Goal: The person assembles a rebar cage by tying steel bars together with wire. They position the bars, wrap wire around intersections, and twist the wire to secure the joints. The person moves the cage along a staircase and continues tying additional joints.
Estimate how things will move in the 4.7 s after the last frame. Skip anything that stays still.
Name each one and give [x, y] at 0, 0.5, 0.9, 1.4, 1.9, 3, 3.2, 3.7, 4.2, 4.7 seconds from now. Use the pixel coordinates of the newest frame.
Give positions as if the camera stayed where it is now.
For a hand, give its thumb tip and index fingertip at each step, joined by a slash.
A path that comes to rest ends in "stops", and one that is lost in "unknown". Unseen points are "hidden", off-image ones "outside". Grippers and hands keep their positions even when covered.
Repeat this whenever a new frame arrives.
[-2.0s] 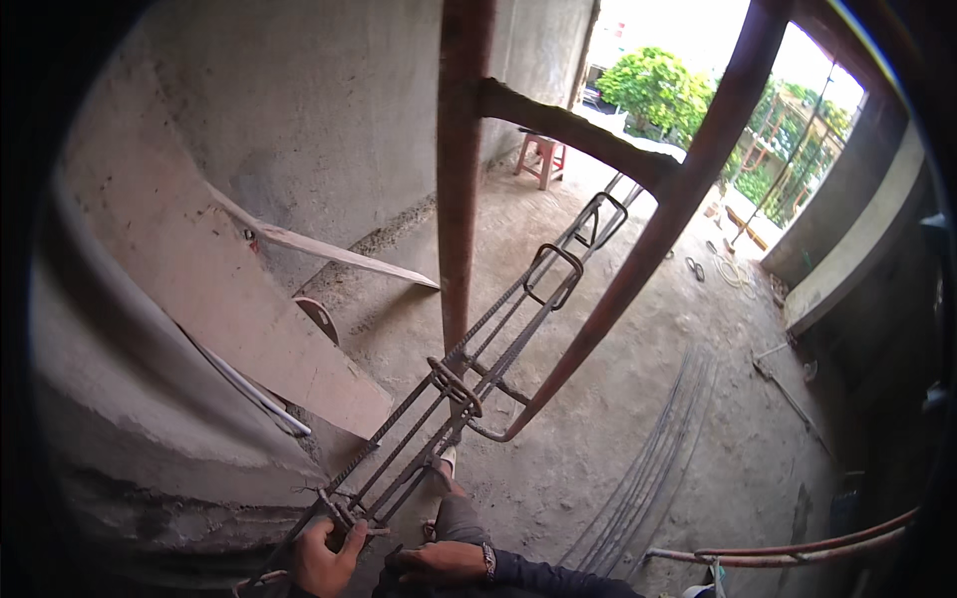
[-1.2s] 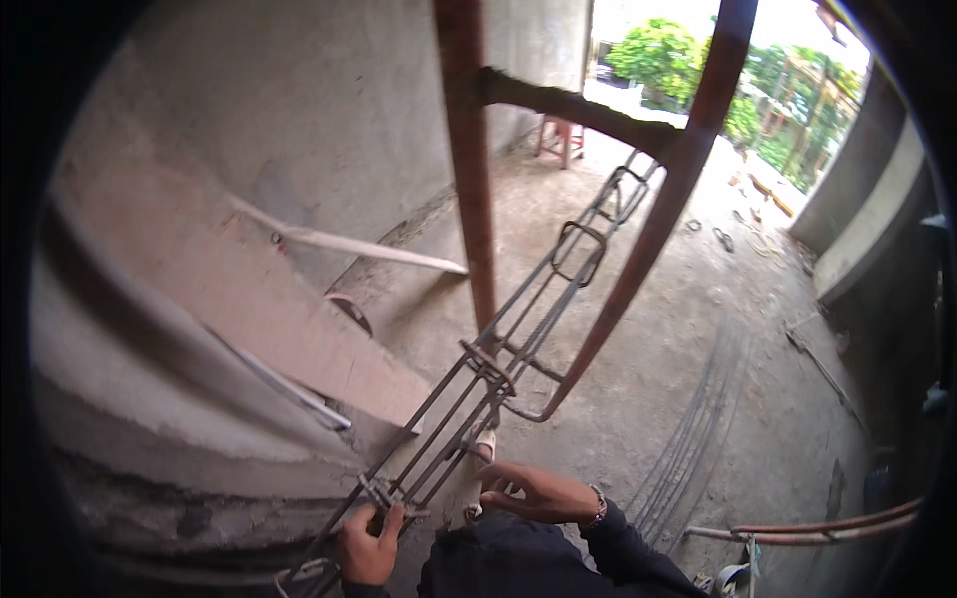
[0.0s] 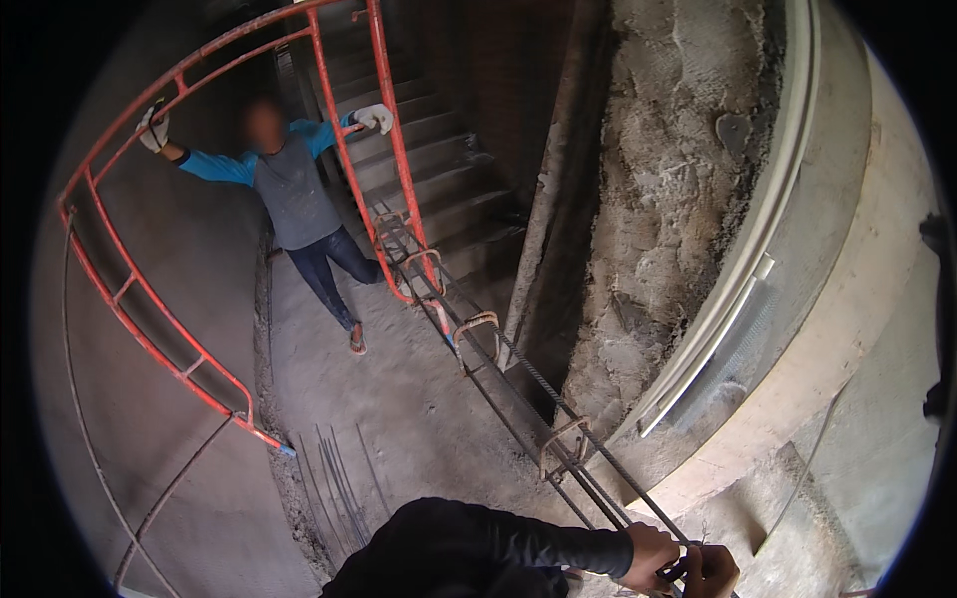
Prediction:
long steel rebar cage: [665, 546] [669, 550] [673, 561] [649, 571] [646, 559] [660, 567] [658, 568] [648, 567] [653, 565] [660, 568]
left hand: [667, 594]/[657, 569] [667, 590]/[658, 567] [678, 578]/[643, 561] [644, 572]/[616, 569] [644, 566]/[618, 557] outside/[644, 579] outside/[624, 576] [621, 589]/[628, 571] [623, 587]/[626, 571] [642, 596]/[636, 577]
right hand: [697, 551]/[691, 559] [685, 594]/outside [633, 594]/outside outside/[626, 595] outside/[637, 581] [668, 565]/[665, 565] [673, 557]/[672, 561] [677, 572]/[690, 569] outside/[594, 597] outside

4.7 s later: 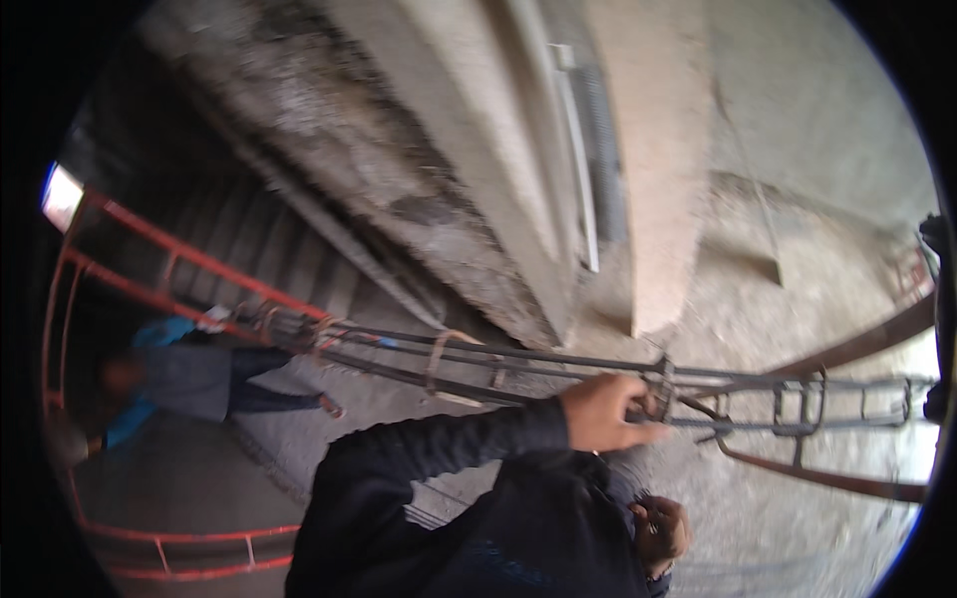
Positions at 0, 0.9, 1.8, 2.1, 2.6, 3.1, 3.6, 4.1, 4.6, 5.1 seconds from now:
thin looped tie wire: [643, 511] hidden [664, 452] [678, 461] [672, 463] [667, 458] [675, 468] [670, 466] [677, 460] [675, 460]
left hand: [661, 436]/[644, 418] [668, 433]/[641, 415] [671, 420]/[625, 423] [671, 414]/[632, 427] [656, 420]/[636, 420] [667, 419]/[634, 422] [660, 429]/[635, 418] [671, 437]/[634, 421] stops
right hand: [634, 511]/[647, 514] [625, 498]/[636, 488] [690, 367]/[697, 370] [697, 347]/[704, 360] [710, 446]/[704, 442] [694, 467]/[682, 450] [689, 416]/[701, 395] [677, 413]/[680, 413] [696, 419]/[699, 406] [676, 400]/[682, 395]

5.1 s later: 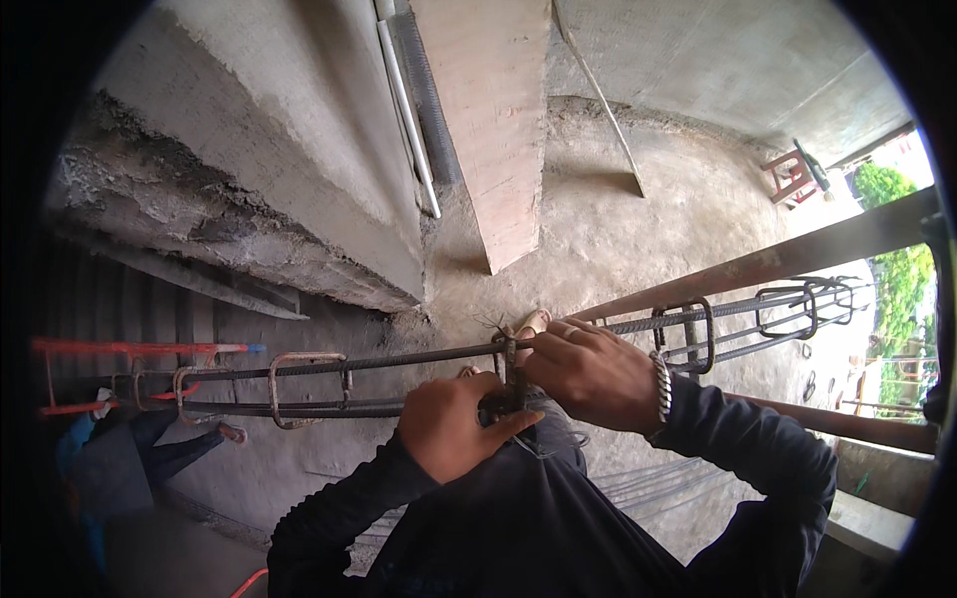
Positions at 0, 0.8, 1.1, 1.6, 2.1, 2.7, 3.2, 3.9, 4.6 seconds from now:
thin looped tie wire: [553, 440] [519, 424] [523, 435] [541, 391] [539, 412] [552, 389] [543, 423] [544, 425] [594, 425]
left hand: [536, 418]/[499, 407] [542, 393]/[502, 399] [542, 389]/[509, 398] [539, 390]/[505, 407] [533, 429]/[526, 387] [537, 423]/[531, 392] [518, 401]/[516, 363] [506, 434]/[542, 410] [539, 411]/[541, 395]
right hand: [536, 377]/[542, 370] [533, 438]/[554, 401] [529, 462]/[544, 442] [574, 392]/[567, 387] [577, 423]/[576, 414] [593, 388]/[580, 383] [568, 451]/[564, 443] [563, 422]/[541, 424] [592, 393]/[604, 379]

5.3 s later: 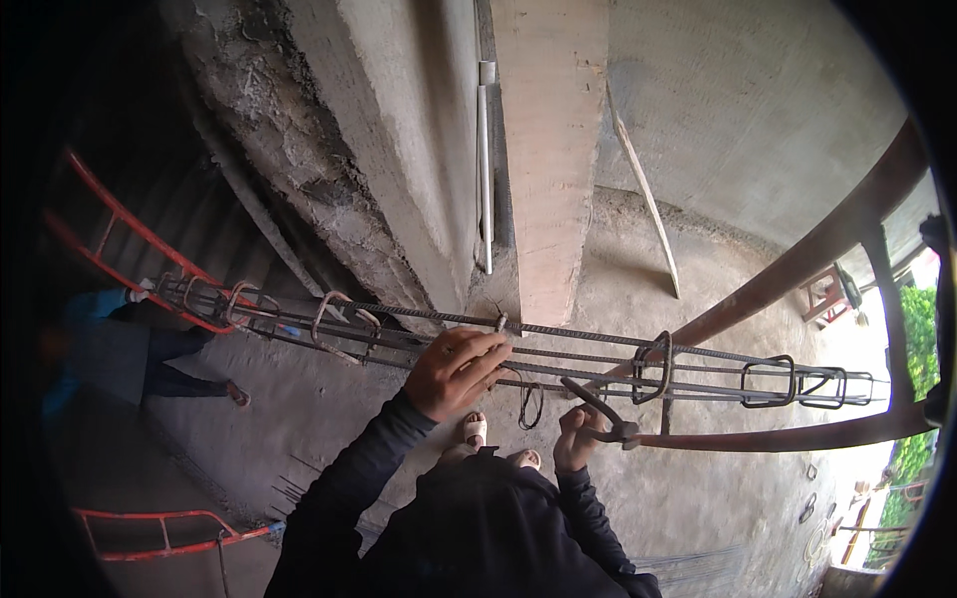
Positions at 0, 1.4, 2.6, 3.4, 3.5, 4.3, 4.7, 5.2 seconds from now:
steel tying pincers: [598, 417] [521, 405] [507, 401] [538, 437] [534, 432] [499, 414] [505, 429] [495, 414]
thin looped tie wire: [529, 402] [525, 413] [554, 430] [568, 467] [566, 464] [533, 432] [521, 432] [513, 429]
left hand: [495, 375]/[503, 347] [509, 357]/[484, 378] [511, 347]/[475, 373] [501, 345]/[491, 356] [501, 348]/[491, 359] [503, 343]/[493, 340] [505, 337]/[494, 335] [508, 336]/[493, 335]
right hand: [580, 411]/[572, 415] [586, 478]/[584, 468] [533, 518]/[561, 480] [546, 546]/[588, 503] [551, 540]/[599, 484] [503, 491]/[516, 483] [506, 477]/[518, 474] [555, 469]/[539, 466]

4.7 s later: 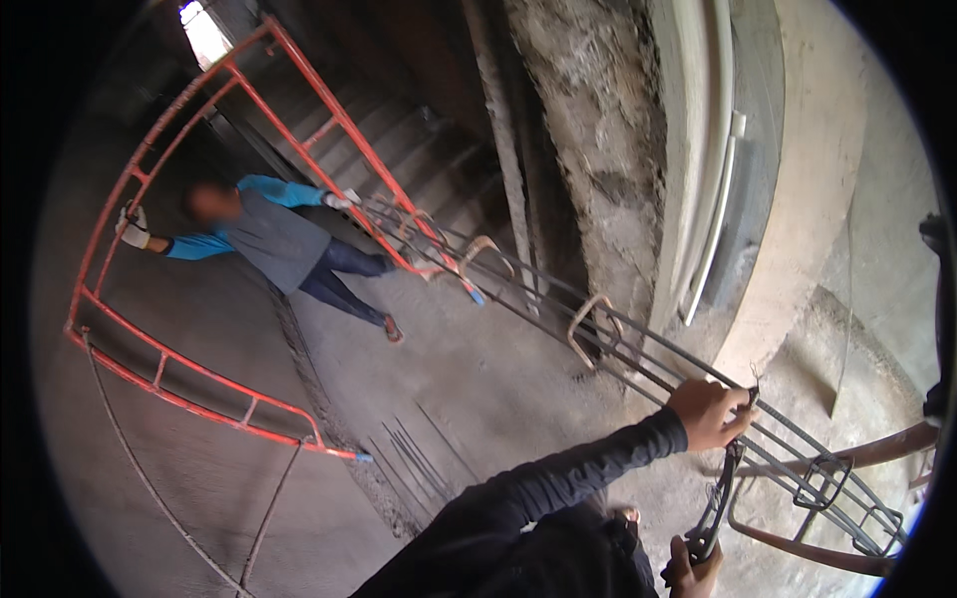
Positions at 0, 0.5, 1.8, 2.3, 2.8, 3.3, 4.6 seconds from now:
long steel rebar cage: [730, 419] [741, 407] [746, 438] [741, 444] [742, 442] stops
steel tying pincers: [716, 501] [740, 483] [716, 559] [737, 550] [749, 523] [740, 515] [747, 507]
thin looped tie wire: [712, 505] [718, 503] [715, 566] [731, 554] [738, 521] [732, 516] [734, 512]
left hand: [751, 417]/[739, 410] [754, 417]/[736, 409] [706, 529]/[732, 456] [724, 528]/[734, 464] [746, 489]/[730, 452] [748, 471]/[731, 447] [757, 440]/[750, 427]
right hand: [678, 541]/[686, 541] [735, 550]/[718, 543] [685, 595]/[714, 593] outside/[706, 582] [718, 574]/[737, 556] [701, 560]/[727, 540] [727, 547]/[721, 549]

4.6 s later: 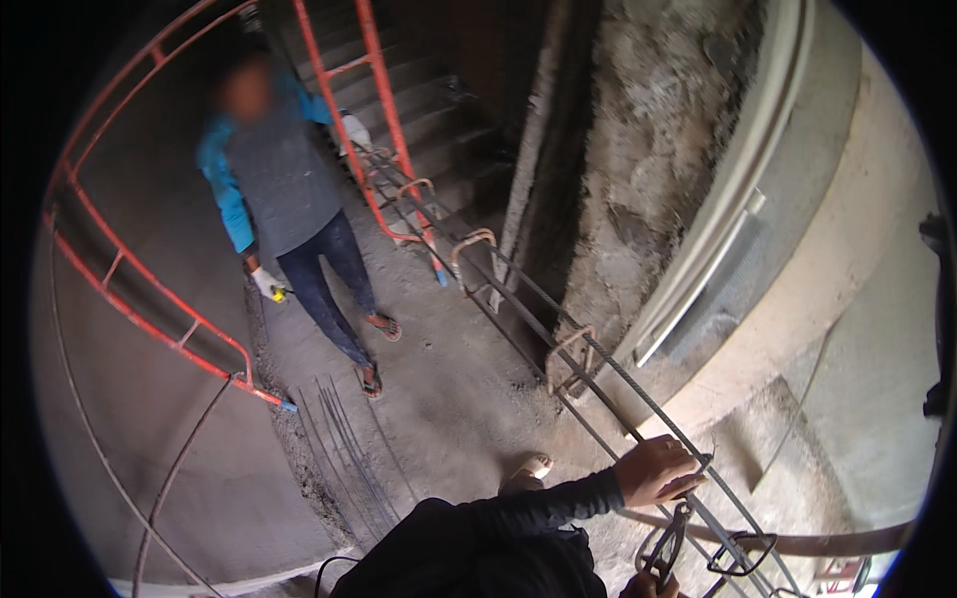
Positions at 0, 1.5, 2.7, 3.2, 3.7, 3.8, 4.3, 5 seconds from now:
long steel rebar cage: [680, 478] [665, 465] [666, 470] [678, 470] stops
steel tying pincers: [668, 546] [660, 575] [623, 544] [632, 530] [630, 514] [634, 529] outside outside
thin looped tie wire: [655, 547] [633, 576] hidden [607, 408] [601, 406] [597, 406] [603, 402] [593, 458]
left hand: [695, 485]/[691, 471] [660, 557]/[657, 570] [648, 377]/[641, 388] [647, 391]/[628, 397] [639, 393]/[637, 391] [635, 392]/[634, 389] [639, 377]/[629, 389] [586, 506]/[576, 525]
right hand: [643, 579]/[635, 579] [642, 594]/[643, 581] [612, 530]/[625, 530] [622, 529]/[613, 523] [625, 516]/[599, 510] [632, 531]/[607, 520] outside/[699, 593] [780, 595]/[791, 587]

